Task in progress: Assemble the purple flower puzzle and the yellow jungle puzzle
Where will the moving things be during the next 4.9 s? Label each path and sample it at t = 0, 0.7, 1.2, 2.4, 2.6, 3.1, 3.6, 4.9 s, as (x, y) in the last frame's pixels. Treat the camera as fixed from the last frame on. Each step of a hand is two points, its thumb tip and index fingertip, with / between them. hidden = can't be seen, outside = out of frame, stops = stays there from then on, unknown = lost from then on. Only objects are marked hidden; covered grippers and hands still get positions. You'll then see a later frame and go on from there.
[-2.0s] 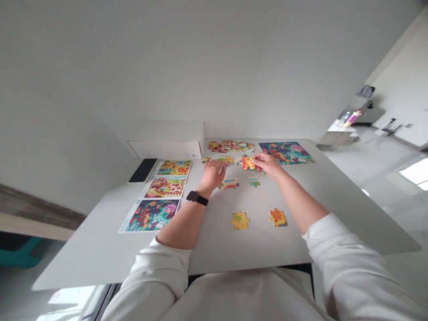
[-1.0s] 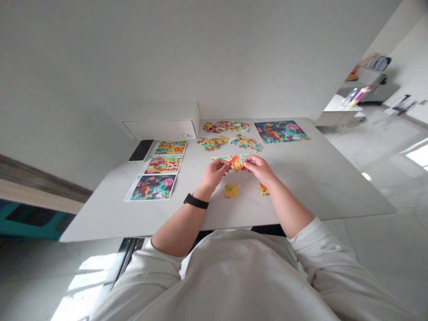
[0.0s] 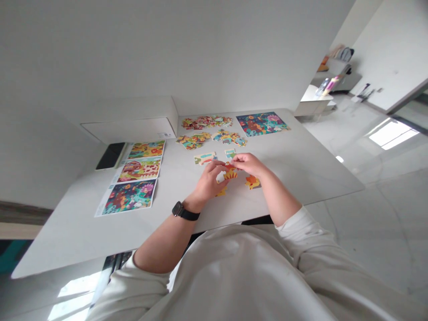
orange and yellow puzzle piece with spiky plant: (230, 173) (245, 185) (246, 184) (237, 186) stops
left hand: (228, 179)/(229, 171) (240, 192)/(244, 185) (241, 193)/(245, 185) (216, 196)/(221, 184) (213, 198)/(219, 184) (221, 197)/(227, 191) stops
right hand: (228, 164)/(230, 166) (257, 182)/(254, 181) (256, 183)/(252, 182) (253, 188)/(249, 184) (251, 189)/(246, 185) (249, 190)/(244, 186) (250, 190)/(244, 186) (246, 191)/(241, 186)

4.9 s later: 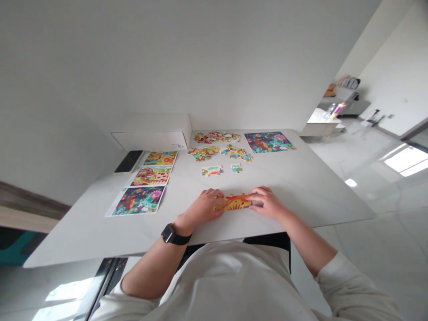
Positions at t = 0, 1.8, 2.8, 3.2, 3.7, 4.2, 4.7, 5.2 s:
yellow puzzle piece with green leaf: (221, 205) (233, 204) stops
blue elephant puzzle piece: hidden hidden (225, 145) (227, 150) (224, 153) (224, 154) (229, 162) (228, 168)
left hand: (222, 210)/(229, 205) (195, 133)/(195, 143) (203, 133)/(202, 139) (222, 150)/(220, 153) (218, 154)/(216, 149) (216, 152)/(215, 147) (213, 155)/(212, 154) (215, 170)/(214, 168)

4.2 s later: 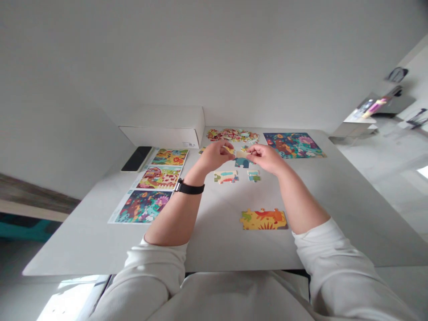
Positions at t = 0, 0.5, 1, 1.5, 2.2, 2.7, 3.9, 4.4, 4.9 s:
blue elephant puzzle piece: (243, 160) (247, 169) (243, 175) stops
yellow patterned puzzle piece: (228, 150) (226, 153) hidden hidden hidden hidden (223, 153) (196, 140) (206, 155)
left hand: (233, 157)/(232, 151) (229, 160)/(228, 158) (229, 176)/(228, 173) (235, 174)/(228, 172) (236, 175)/(229, 172) (236, 175)/(229, 172) (222, 153)/(222, 158) (191, 133)/(196, 136) (212, 160)/(205, 153)
right hand: (243, 157)/(246, 156) (246, 164)/(247, 165) (244, 170)/(243, 170) (244, 172)/(243, 171) (250, 176)/(250, 171) (249, 176)/(249, 174) (259, 161)/(259, 159) (261, 157)/(262, 160) (257, 164)/(257, 164)

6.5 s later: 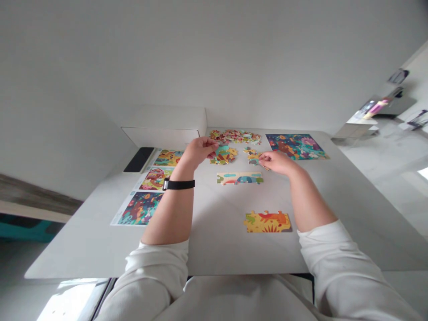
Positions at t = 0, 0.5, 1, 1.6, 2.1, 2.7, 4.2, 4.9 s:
teal puzzle piece with red plant: (217, 150) (238, 161) (234, 192) (211, 221) stops
green tree puzzle piece: hidden hidden hidden hidden hidden hidden (216, 150) (234, 166)
left hand: (221, 145)/(216, 147) (234, 152)/(233, 155) (231, 191)/(226, 184) (211, 220)/(207, 212) (209, 218)/(208, 209) (210, 198)/(208, 191) (222, 150)/(218, 150) (234, 158)/(226, 162)
right hand: (258, 162)/(258, 163) (240, 158)/(243, 159) (236, 191)/(242, 191) (266, 186)/(266, 188) (262, 190)/(262, 192) (259, 193)/(259, 195) (277, 170)/(274, 175) (269, 175)/(267, 178)

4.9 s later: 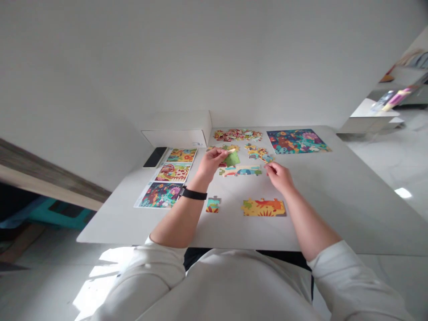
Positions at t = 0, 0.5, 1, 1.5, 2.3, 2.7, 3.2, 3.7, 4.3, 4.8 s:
green tree puzzle piece: (231, 158) (250, 175) (250, 176) (250, 175) (268, 164) (267, 168) stops
left hand: (230, 150)/(225, 155) (246, 168)/(243, 170) (248, 174)/(242, 170) (246, 173)/(239, 169) (245, 173)/(246, 163) (244, 177)/(246, 170) (244, 177)/(247, 171) (245, 177)/(248, 171) (245, 178)/(248, 172) (237, 165)/(238, 157)
right hand: (266, 166)/(265, 170) (256, 173)/(258, 179) (255, 173)/(256, 177) (256, 181)/(249, 167) (272, 168)/(266, 163) (271, 172)/(264, 169) (272, 173)/(264, 170) (272, 172)/(265, 170) (265, 174)/(261, 171) (267, 168)/(264, 160)

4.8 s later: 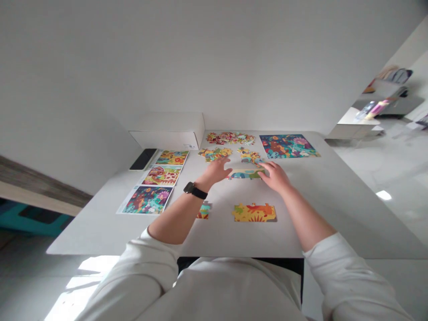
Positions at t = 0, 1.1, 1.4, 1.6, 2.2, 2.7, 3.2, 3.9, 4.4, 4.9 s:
yellow and orange animal puzzle piece: hidden (224, 151) (230, 161) (236, 173) (251, 176) (250, 178) (270, 188) (266, 195) (265, 196) (266, 198)
left hand: (229, 169)/(231, 161) (224, 158)/(220, 150) (231, 169)/(229, 158) (241, 177)/(237, 165) (247, 178)/(243, 179) (249, 182)/(243, 184) (256, 207)/(259, 199) (256, 218)/(265, 210) (256, 219)/(267, 213) (258, 224)/(267, 213)
right hand: (259, 173)/(256, 165) (271, 164)/(266, 161) (261, 167)/(259, 165) (256, 171)/(251, 172) (252, 175)/(255, 177) (251, 177)/(251, 174) (266, 191)/(264, 185) (266, 199)/(261, 195) (267, 199)/(261, 189) (270, 202)/(266, 195)

